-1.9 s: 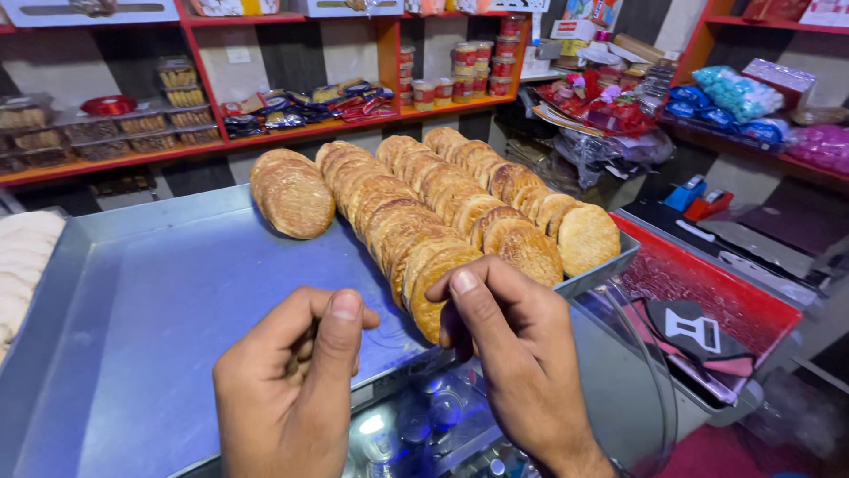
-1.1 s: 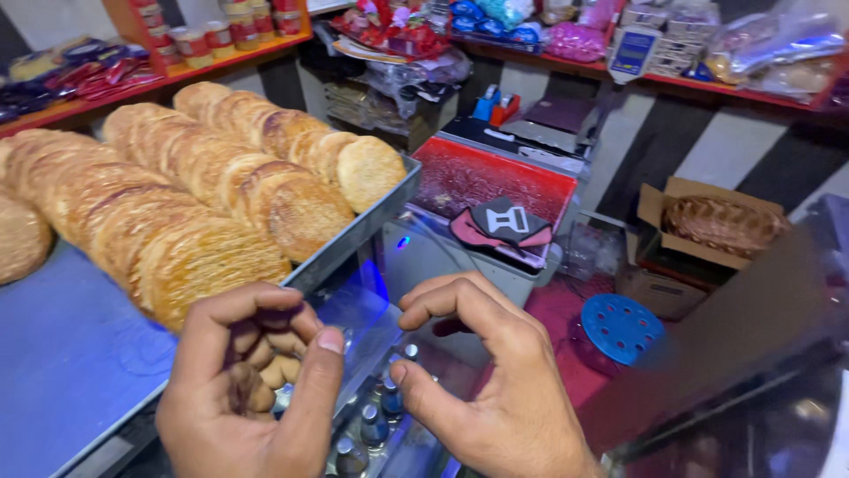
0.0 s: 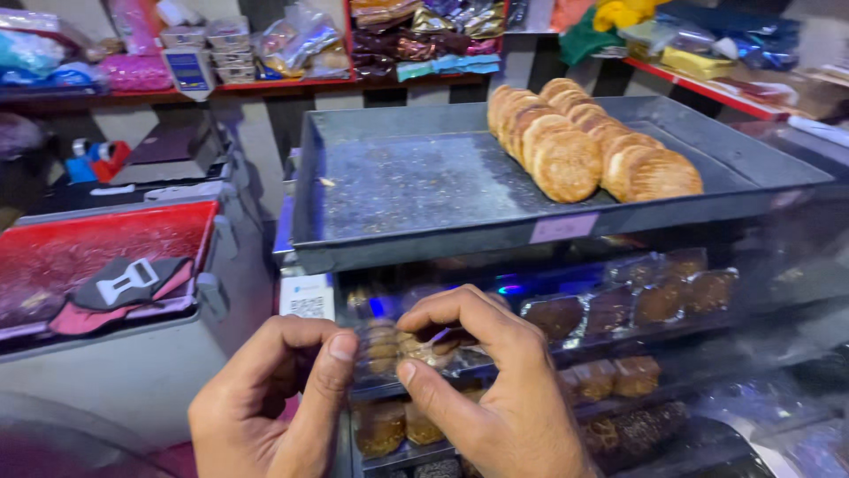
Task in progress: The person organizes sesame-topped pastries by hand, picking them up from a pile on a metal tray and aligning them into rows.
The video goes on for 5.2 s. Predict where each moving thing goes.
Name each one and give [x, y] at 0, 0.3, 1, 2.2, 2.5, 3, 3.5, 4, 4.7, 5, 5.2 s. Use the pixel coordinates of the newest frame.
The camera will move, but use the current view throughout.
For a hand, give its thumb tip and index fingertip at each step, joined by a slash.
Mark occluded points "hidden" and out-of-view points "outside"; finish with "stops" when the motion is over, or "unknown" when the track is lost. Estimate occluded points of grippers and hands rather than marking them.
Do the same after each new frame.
round golden sesame pastry: [568, 167] [568, 167] [572, 167] [559, 171] [561, 172] [567, 151] [587, 133] [599, 137] [651, 155] [698, 196] [707, 218]
left hand: [348, 338]/[349, 360] [500, 280]/[497, 305] [554, 170]/[544, 167] [531, 176]/[525, 174] [531, 176]/[523, 179] [533, 139]/[529, 139] [581, 136]/[549, 96] [603, 141]/[570, 94] [641, 164]/[604, 109] [660, 217]/[613, 157] [679, 264]/[615, 183]
right hand: [406, 366]/[404, 333] [519, 321]/[520, 296] [605, 163]/[610, 153] [581, 159]/[578, 142] [581, 158]/[577, 141] [590, 135]/[594, 117] [610, 153]/[616, 114] [608, 147]/[624, 93] [658, 171]/[677, 109] [723, 212]/[721, 149] [729, 243]/[719, 181]

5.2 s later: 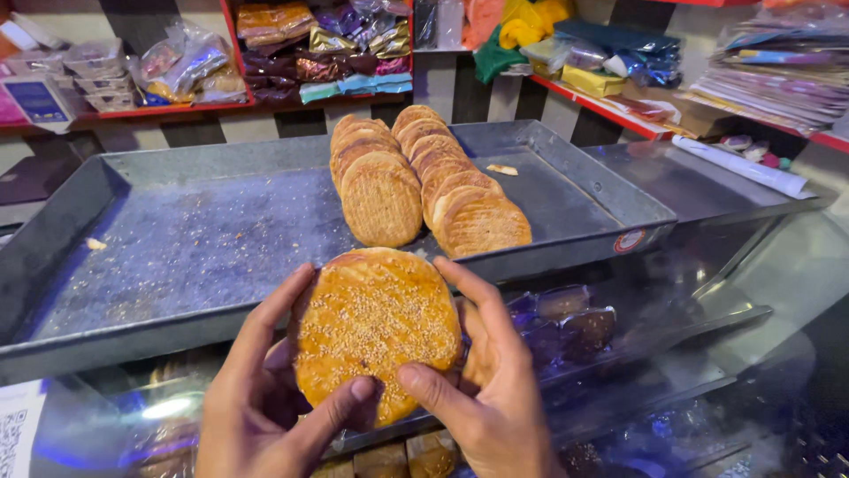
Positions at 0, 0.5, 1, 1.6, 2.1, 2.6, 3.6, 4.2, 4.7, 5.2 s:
round golden sesame pastry: [377, 335] [320, 394] outside hidden hidden hidden hidden hidden hidden hidden
left hand: [371, 389]/[308, 272] [291, 443]/[231, 344] outside unknown
right hand: [400, 372]/[441, 265] [346, 427]/[378, 304] outside/[91, 414] unknown

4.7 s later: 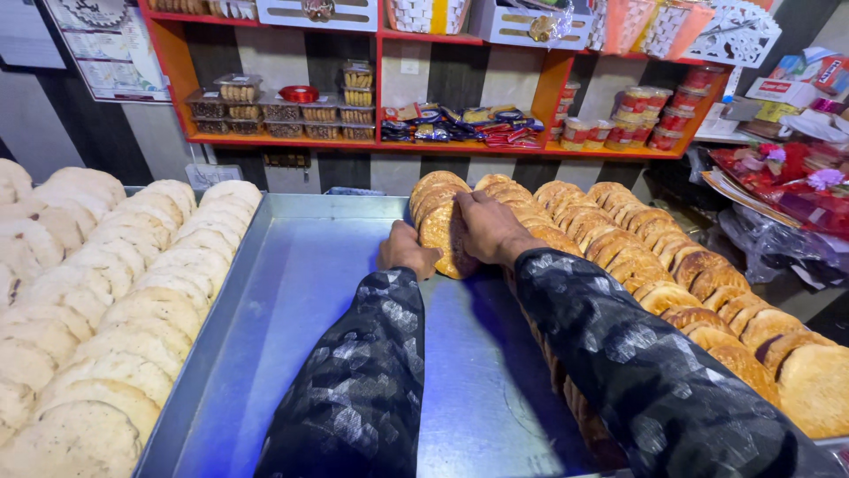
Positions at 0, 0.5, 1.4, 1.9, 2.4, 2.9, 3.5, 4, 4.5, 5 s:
left hand: [439, 254]/[413, 236] [441, 254]/[416, 233] [441, 258]/[414, 236] [446, 246]/[406, 232] [439, 202]/[438, 212] [509, 287]/[508, 297] [552, 425]/outside outside outside unknown
right hand: [465, 233]/[459, 197] [470, 234]/[465, 202] [475, 238]/[474, 203] [469, 225]/[476, 201] [474, 208]/[469, 205] [581, 319]/[562, 301] [718, 462]/outside outside unknown

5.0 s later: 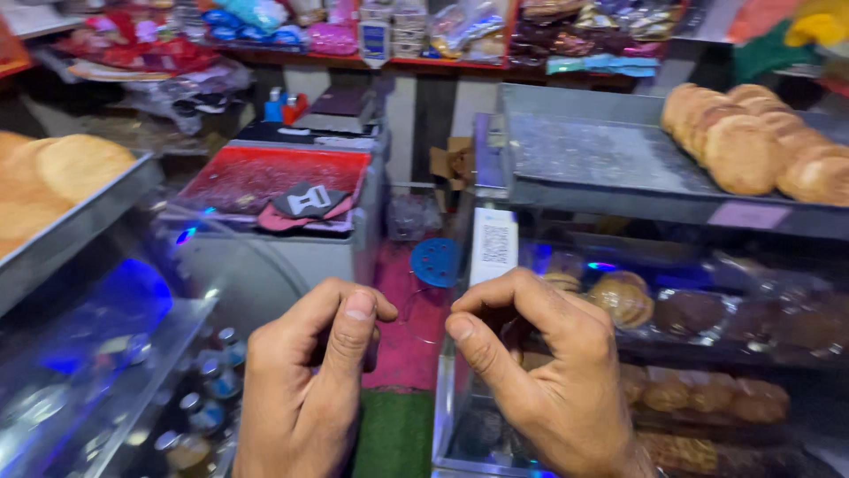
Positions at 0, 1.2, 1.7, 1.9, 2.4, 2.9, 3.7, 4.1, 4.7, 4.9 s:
round golden sesame pastry: [743, 155] [793, 147] [749, 153] [747, 151] [749, 151] [755, 151] [752, 142] [751, 150] [770, 137] [764, 133]
left hand: [364, 298]/[395, 335] [747, 134]/[720, 153] [711, 165]/[686, 124] [714, 170]/[687, 133] [719, 186]/[694, 159] [724, 185]/[693, 156] [711, 145]/[701, 137] [722, 141]/[711, 137] [740, 145]/[720, 133] [734, 130]/[707, 121]
right hand: [452, 319]/[455, 321] [794, 145]/[787, 143] [743, 168]/[766, 128] [745, 173]/[770, 131] [742, 182]/[763, 142] [747, 181]/[765, 142] [766, 149]/[789, 126] [779, 137]/[777, 116] [795, 127]/[801, 117] [773, 136]/[792, 122]

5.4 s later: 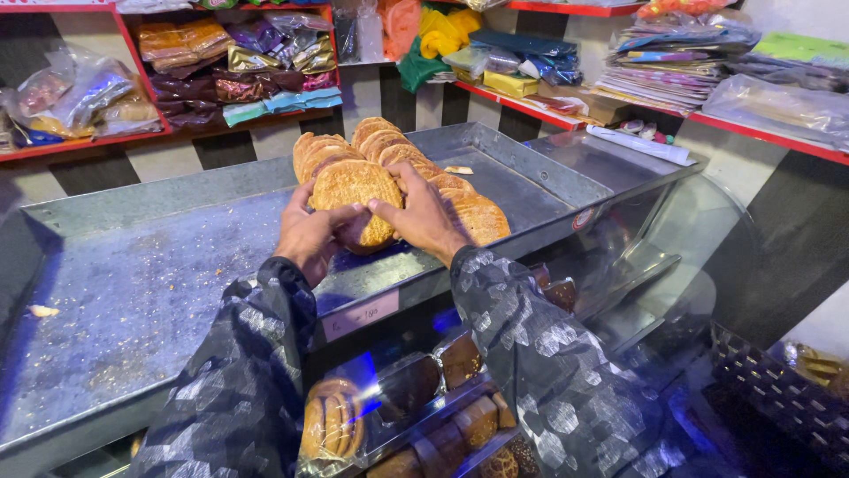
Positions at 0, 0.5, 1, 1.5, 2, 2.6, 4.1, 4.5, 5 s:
round golden sesame pastry: [357, 204] [356, 205] [370, 202] [400, 298] [384, 409] outside hidden hidden hidden
left hand: [361, 209]/[324, 179] [349, 215]/[315, 174] [363, 213]/[328, 160] [392, 318]/[338, 236] [371, 438]/[302, 335] outside unknown
right hand: [380, 201]/[387, 175] [370, 208]/[375, 161] [387, 209]/[395, 152] [433, 318]/[440, 231] [418, 441]/[409, 320] outside unknown

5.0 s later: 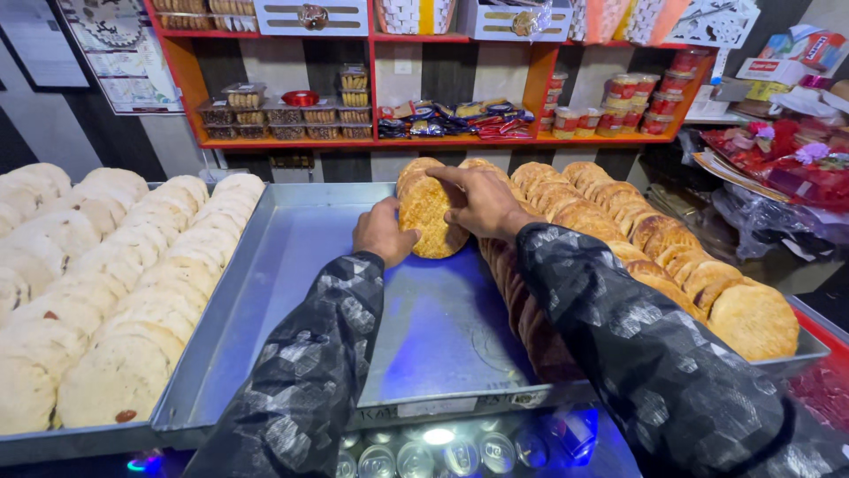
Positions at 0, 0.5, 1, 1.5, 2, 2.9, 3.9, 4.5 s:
left hand: [420, 232]/[403, 204] [422, 245]/[409, 212] [417, 246]/[405, 216] [420, 240]/[408, 213] [421, 243]/[402, 205] [418, 241]/[399, 209] [435, 257]/[411, 219] [427, 250]/[409, 212]
right hand: [445, 218]/[429, 169] [448, 223]/[428, 187] [430, 267]/[417, 198] [429, 266]/[425, 197] [429, 252]/[427, 197] [424, 260]/[435, 224] [431, 292]/[443, 260] [428, 254]/[457, 214]

